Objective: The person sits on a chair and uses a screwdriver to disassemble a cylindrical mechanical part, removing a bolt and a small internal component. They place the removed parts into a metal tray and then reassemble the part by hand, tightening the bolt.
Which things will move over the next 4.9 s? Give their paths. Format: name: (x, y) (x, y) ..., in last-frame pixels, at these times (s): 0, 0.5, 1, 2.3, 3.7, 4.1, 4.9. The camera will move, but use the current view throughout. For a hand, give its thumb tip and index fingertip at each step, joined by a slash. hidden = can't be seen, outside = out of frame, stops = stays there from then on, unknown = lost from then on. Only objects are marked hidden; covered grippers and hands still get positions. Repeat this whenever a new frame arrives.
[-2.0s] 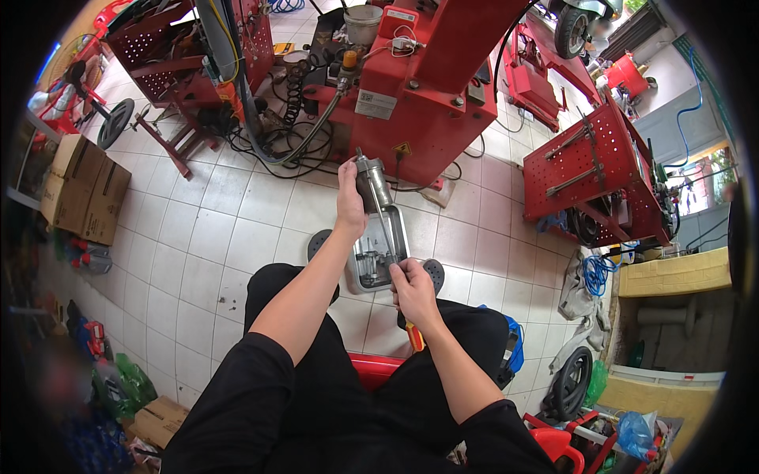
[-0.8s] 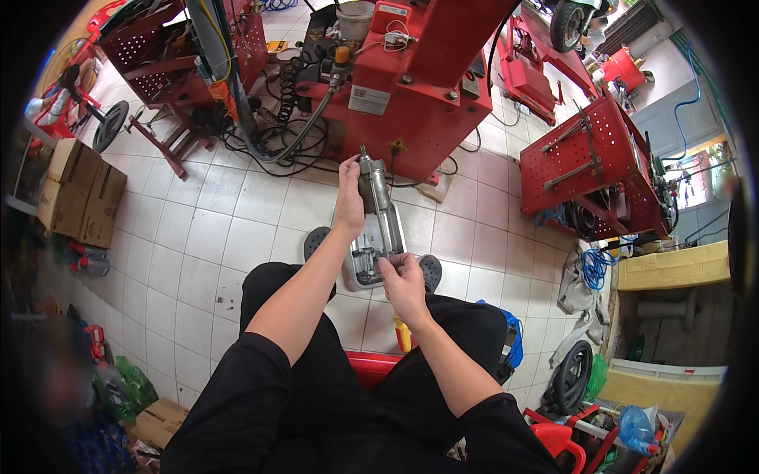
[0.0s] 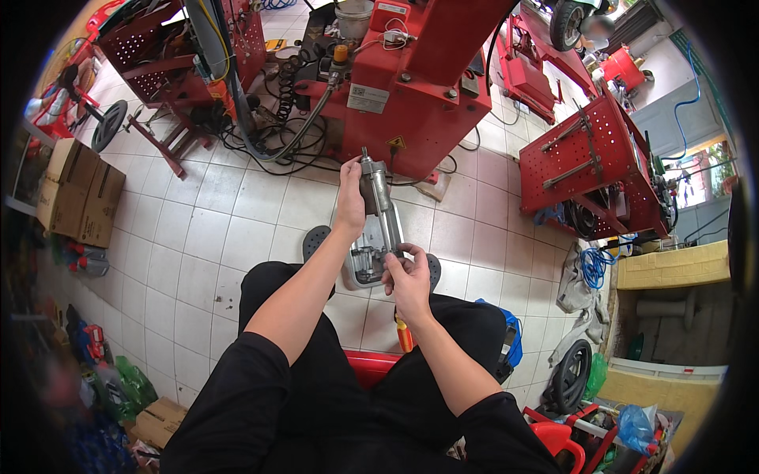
cylindrical metal starter motor: (374, 186) (375, 188) (377, 190) (384, 198) (387, 200) stops
long screwdriver with yellow and red handle: (391, 261) (392, 263) (392, 266) (393, 270) (395, 272) (395, 272) (395, 278)
left hand: (353, 163)/(365, 158) (354, 166)/(366, 160) (357, 168)/(370, 164) (368, 177)/(378, 174) (372, 179)/(381, 174) stops
right hand: (390, 252)/(398, 247) (388, 255)/(396, 248) (388, 256)/(399, 248) (388, 247)/(384, 255) (390, 246)/(386, 252) stops

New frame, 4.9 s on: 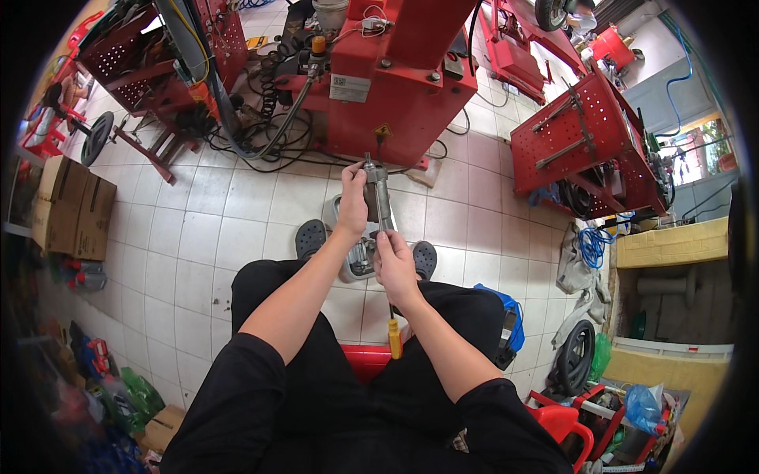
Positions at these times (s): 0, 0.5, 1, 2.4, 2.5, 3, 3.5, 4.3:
cylindrical metal starter motor: (375, 192) (374, 192) (349, 182) (335, 164) (341, 165) (341, 163) (333, 171) (334, 166)
long screwdriver with yellow and red handle: (387, 268) (380, 272) (382, 262) (405, 264) (400, 250) (391, 260) (391, 256) (411, 246)
left hand: (359, 172)/(368, 167) (352, 171)/(367, 166) (318, 164)/(349, 158) (300, 148)/(343, 142) (304, 153)/(344, 142) (309, 150)/(338, 145) (299, 168)/(335, 152) (302, 159)/(334, 148)
right hand: (382, 234)/(371, 239) (378, 234)/(370, 248) (373, 237)/(369, 244) (405, 267)/(410, 262) (397, 258)/(403, 255) (388, 265)/(390, 268) (390, 262)/(392, 261) (405, 249)/(409, 251)

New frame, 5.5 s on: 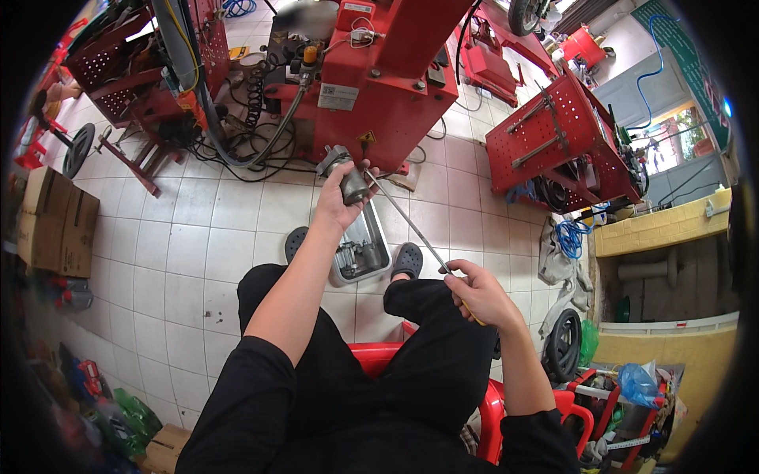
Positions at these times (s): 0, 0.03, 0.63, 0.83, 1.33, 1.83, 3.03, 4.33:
cylindrical metal starter motor: (345, 175) (345, 175) (336, 176) (334, 183) (325, 198) (321, 194) (361, 193) (367, 207)
long screwdriver with yellow and red handle: (434, 254) (434, 253) (419, 242) (399, 237) (355, 225) (340, 237) (434, 179) (366, 193)
left hand: (349, 162)/(358, 162) (350, 162)/(358, 162) (342, 163)/(341, 164) (338, 168)/(338, 172) (327, 185)/(327, 191) (322, 182)/(323, 190) (332, 170)/(367, 178) (347, 188)/(357, 186)
right hand: (446, 279)/(445, 275) (445, 279)/(443, 276) (415, 242)/(415, 247) (395, 237)/(402, 237) (356, 228)/(360, 230) (347, 243)/(344, 237) (399, 198)/(398, 193) (377, 200)/(381, 196)

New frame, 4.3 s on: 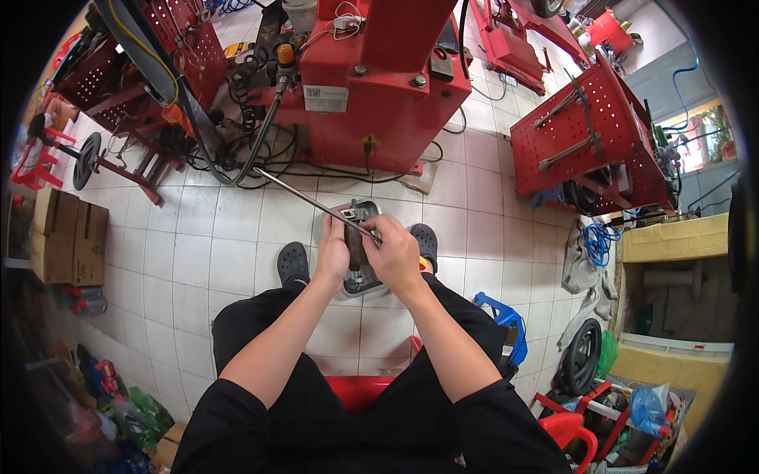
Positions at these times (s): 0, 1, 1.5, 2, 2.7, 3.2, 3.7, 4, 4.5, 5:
cylindrical metal starter motor: (355, 237) (354, 236) (338, 223) (288, 202) (296, 199) (292, 199) (296, 200) stops
long screwdriver with yellow and red handle: (351, 224) (362, 205) (388, 211) (356, 252) (360, 248) (360, 257) (366, 254) (364, 258) (362, 259) (360, 262)
left hand: (332, 213)/(347, 208) (330, 214)/(343, 206) (308, 205)/(341, 203) (255, 195)/(282, 181) (263, 190)/(271, 178) (260, 191)/(269, 176) (264, 193)/(271, 180) (268, 191)/(276, 178) stops
right hand: (364, 232)/(369, 227) (362, 228)/(368, 232) (382, 222)/(372, 235) (359, 257)/(359, 253) (364, 253)/(368, 251) (356, 258)/(358, 265) (360, 252)/(368, 252) (359, 256)/(366, 257) (354, 260)/(361, 258) (352, 260)/(358, 261)

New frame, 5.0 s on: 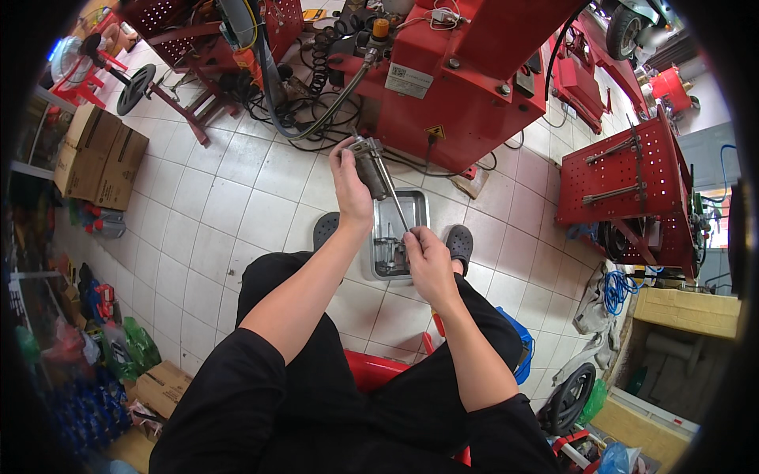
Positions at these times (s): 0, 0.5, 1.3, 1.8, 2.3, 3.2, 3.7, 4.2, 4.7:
cylindrical metal starter motor: (372, 168) (376, 170) (382, 176) (382, 175) (385, 177) (388, 183) (409, 204) (420, 220) (420, 220)
long screwdriver with yellow and red handle: (412, 243) (418, 240) (420, 243) (421, 244) (412, 255) (428, 238) (453, 231) (449, 222) (448, 222)
left hand: (345, 151)/(355, 140) (350, 152)/(358, 141) (357, 158)/(366, 147) (358, 157)/(368, 148) (361, 159)/(373, 149) (365, 162)/(372, 158) (393, 182)/(400, 175) (411, 204)/(415, 194) (408, 202)/(414, 193)
right hand: (406, 238)/(409, 242) (411, 235)/(414, 237) (412, 235)/(422, 237) (411, 233)/(411, 240) (403, 235)/(400, 243) (424, 227)/(426, 228) (436, 210)/(435, 213) stops

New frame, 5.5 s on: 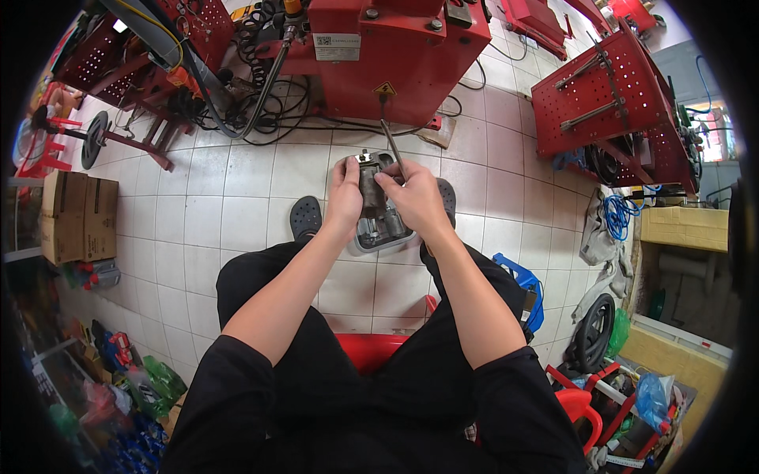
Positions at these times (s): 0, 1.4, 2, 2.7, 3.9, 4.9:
cylindrical metal starter motor: (371, 184) (374, 185) (363, 176) (318, 154) (324, 153) (329, 150)
long screwdriver with yellow and red handle: (406, 181) (405, 186) (402, 184) (393, 203) (384, 197) (385, 198)
left hand: (349, 157)/(359, 157) (353, 161)/(363, 157) (333, 157)/(364, 158) (287, 145)/(318, 136) (292, 140)/(308, 134) (301, 138)/(309, 128)
right hand: (381, 176)/(386, 177) (385, 170)/(392, 174) (374, 173)/(391, 172) (366, 195)/(376, 196) (376, 187)/(382, 187) (373, 190)/(379, 191)

